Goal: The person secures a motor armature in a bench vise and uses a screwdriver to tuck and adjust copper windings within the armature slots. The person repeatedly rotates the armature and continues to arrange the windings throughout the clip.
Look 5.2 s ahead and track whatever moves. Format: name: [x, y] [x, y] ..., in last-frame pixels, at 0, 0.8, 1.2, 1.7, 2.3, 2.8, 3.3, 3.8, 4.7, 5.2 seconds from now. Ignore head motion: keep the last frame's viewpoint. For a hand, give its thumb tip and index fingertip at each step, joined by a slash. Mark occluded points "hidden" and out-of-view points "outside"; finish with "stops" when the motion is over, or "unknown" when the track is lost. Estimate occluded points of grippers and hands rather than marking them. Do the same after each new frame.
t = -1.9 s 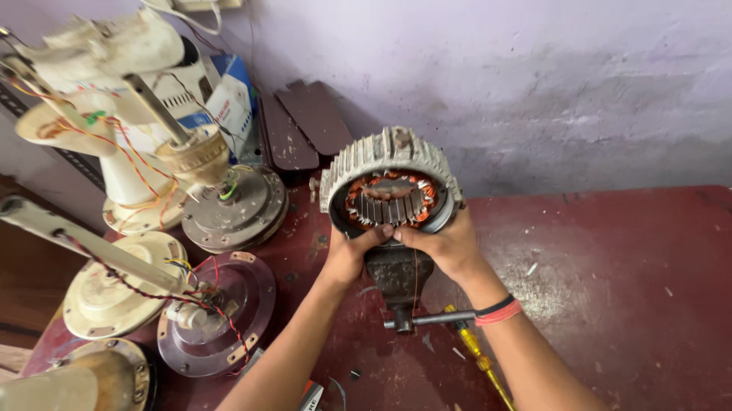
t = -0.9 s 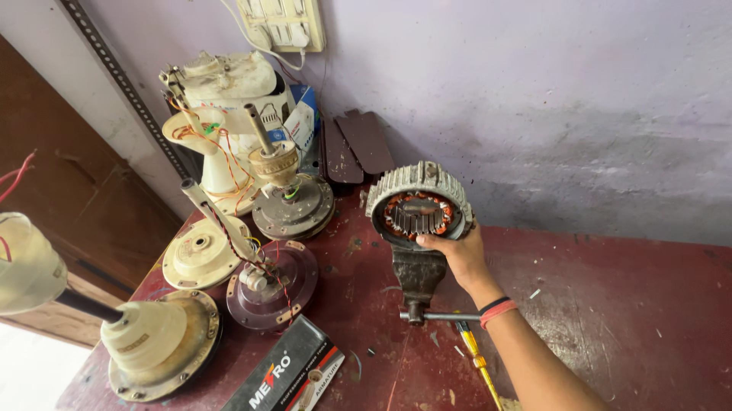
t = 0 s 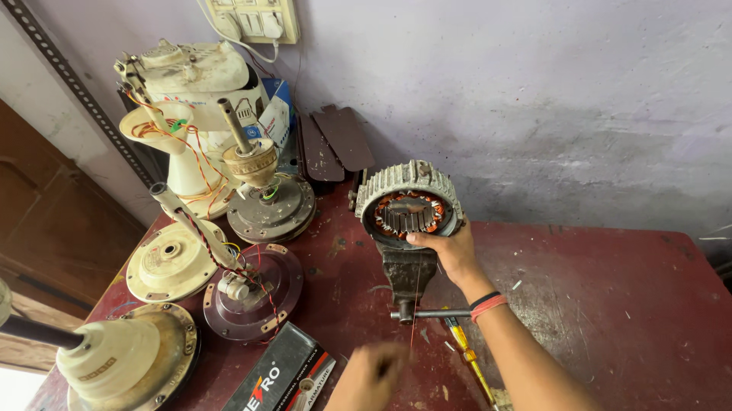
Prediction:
thin loose copper wire strand: [413, 320] [383, 357] [431, 268] [441, 265] [403, 251] [390, 356] [379, 336] [389, 303] [368, 325] [372, 317]
left hand: [393, 358]/[404, 351] [381, 340]/[391, 317] [410, 270]/[421, 255] [411, 266]/[413, 251] [397, 251]/[393, 251] [332, 204]/[353, 207] [357, 166]/[393, 189] [376, 166]/[403, 191] [353, 237]/[363, 193] [395, 238]/[388, 209]
right hand: [409, 238]/[416, 209] [433, 270]/[455, 250] [378, 392]/[379, 369] [438, 275]/[434, 289] [416, 231]/[415, 242] [411, 230]/[409, 238] [405, 226]/[404, 236] [402, 245]/[405, 245] stops

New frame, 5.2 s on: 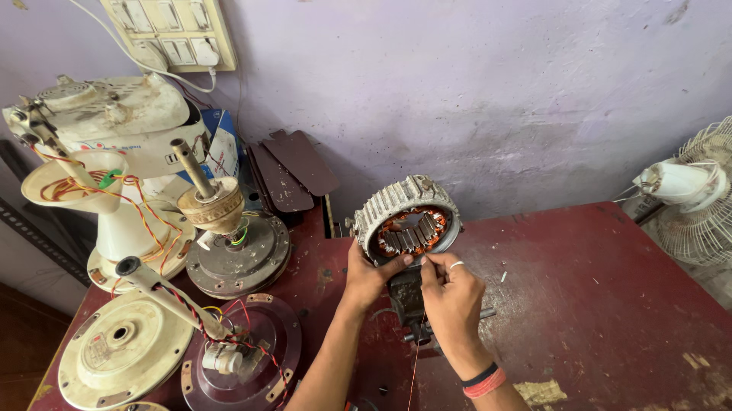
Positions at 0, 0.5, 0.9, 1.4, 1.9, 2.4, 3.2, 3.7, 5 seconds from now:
ribbed grey motor stator with copper windings: [407, 221] [408, 223] [407, 222] [406, 222] [406, 220] [407, 224] [412, 225] [422, 222] [404, 221]
dark metal bench vise: [407, 293] [407, 293] [407, 293] [407, 293] [407, 293] [407, 293] [418, 291] [431, 271] [409, 289]
thin loose copper wire strand: [417, 348] [428, 334] [426, 303] [435, 329] [406, 310] stops
left hand: [412, 258]/[395, 230] [414, 262]/[402, 231] [413, 260]/[400, 231] [413, 260]/[403, 232] [411, 261]/[403, 239] [412, 259]/[400, 232] [414, 258]/[402, 234] [446, 277]/[399, 241] [356, 318]/[348, 311]
right hand: [426, 262]/[425, 258] [437, 273]/[437, 270] [434, 342]/[432, 337] [457, 387]/[467, 371] [415, 251]/[415, 213] [415, 260]/[412, 231] [446, 324]/[451, 310] [481, 263]/[484, 237] [447, 346]/[452, 327]

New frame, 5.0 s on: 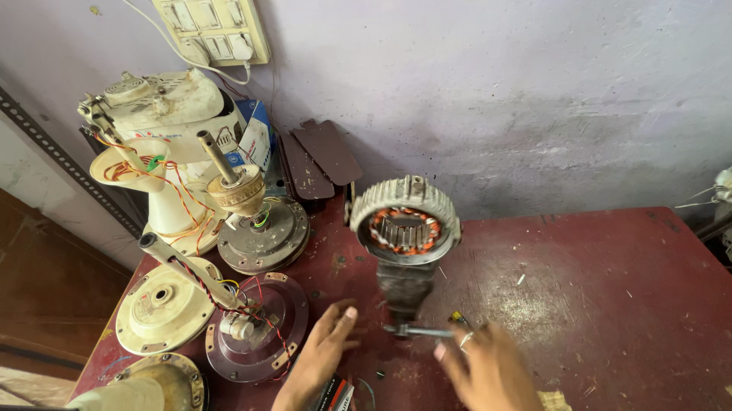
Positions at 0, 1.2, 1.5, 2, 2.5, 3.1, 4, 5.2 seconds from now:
ribbed grey motor stator with copper windings: [405, 221] [400, 208] [407, 205] [411, 203] [414, 205] [423, 206] [416, 204] [410, 203]
dark metal bench vise: [405, 288] [416, 270] [416, 269] [417, 268] [410, 273] [407, 287] stops
yellow-handled screwdriver: [460, 321] [494, 380] [568, 365] [605, 348] [511, 311] [463, 280] [483, 277] [474, 275]
left hand: [350, 310]/[349, 303] [484, 318]/[463, 312] [458, 332]/[453, 315] [446, 332]/[446, 324] [434, 328]/[433, 326] [398, 244]/[368, 201] [408, 249]/[390, 217] [403, 241]/[392, 216]
right hand: [438, 349]/[449, 331] outside/[522, 396] outside/[605, 406] [549, 329]/[546, 313] [461, 287]/[464, 273] [428, 260]/[432, 250] [439, 250]/[443, 252] [429, 255]/[429, 253]

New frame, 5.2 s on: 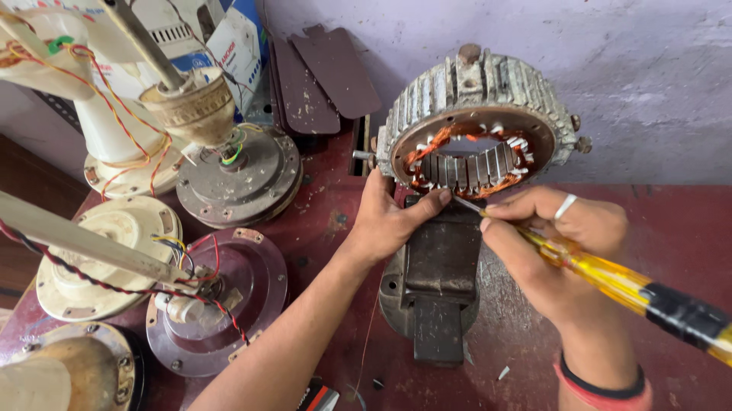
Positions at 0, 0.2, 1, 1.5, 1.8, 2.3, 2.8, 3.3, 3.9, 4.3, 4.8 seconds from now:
yellow-handled screwdriver: [578, 261] [585, 255] [603, 251] [627, 214] [531, 196] [525, 190] [524, 193] [556, 175] [553, 179] [553, 175] [556, 180]
left hand: [447, 192]/[432, 152] [445, 192]/[430, 155] [447, 192]/[428, 155] [445, 191]/[421, 146] [448, 191]/[439, 152] [447, 190]/[429, 153] [451, 191]/[445, 162] [450, 192]/[436, 160] stops
right hand: [496, 218]/[497, 214] [503, 215]/[504, 209] [517, 215]/[522, 208] [623, 188]/[605, 163] [476, 202]/[478, 151] [465, 200]/[460, 164] [466, 198]/[462, 170] [497, 191]/[495, 138] [492, 185]/[499, 137] [493, 182]/[505, 131] [493, 189]/[506, 139]

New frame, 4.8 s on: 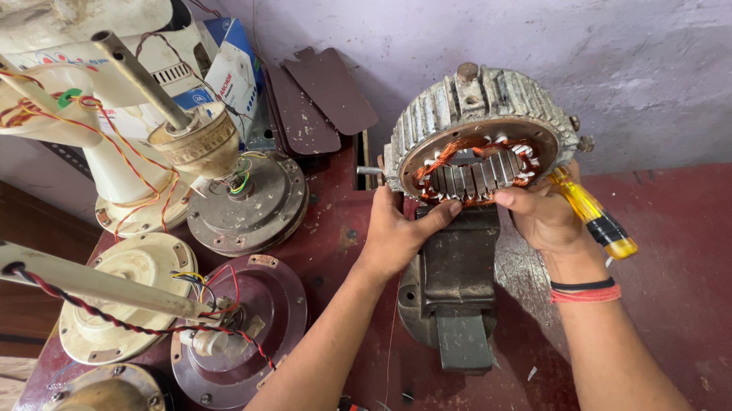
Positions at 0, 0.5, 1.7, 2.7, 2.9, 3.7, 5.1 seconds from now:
yellow-handled screwdriver: [562, 179] [560, 185] [531, 195] outside [727, 277] [621, 220] [594, 293]
left hand: [456, 206]/[436, 170] [460, 210]/[443, 169] [454, 208]/[445, 159] [457, 209]/[438, 157] [456, 209]/[439, 157] [459, 210]/[444, 167] [458, 210]/[453, 176]
right hand: [500, 194]/[507, 144] [505, 197]/[504, 150] [469, 205]/[459, 176] [646, 230]/[624, 210] [594, 239]/[582, 211] [523, 211]/[514, 196] [512, 237]/[515, 227]

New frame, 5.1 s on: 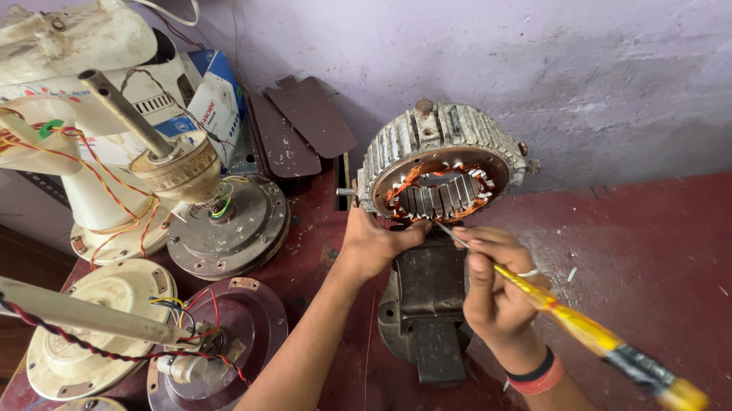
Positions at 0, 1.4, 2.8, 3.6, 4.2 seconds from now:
yellow-handled screwdriver: [549, 305] [528, 310] [473, 307] [469, 307] [471, 296]
right hand: [475, 254]/[478, 244] [467, 239]/[479, 251] [440, 230]/[446, 225] [444, 240]/[453, 232] [443, 231]/[449, 227]

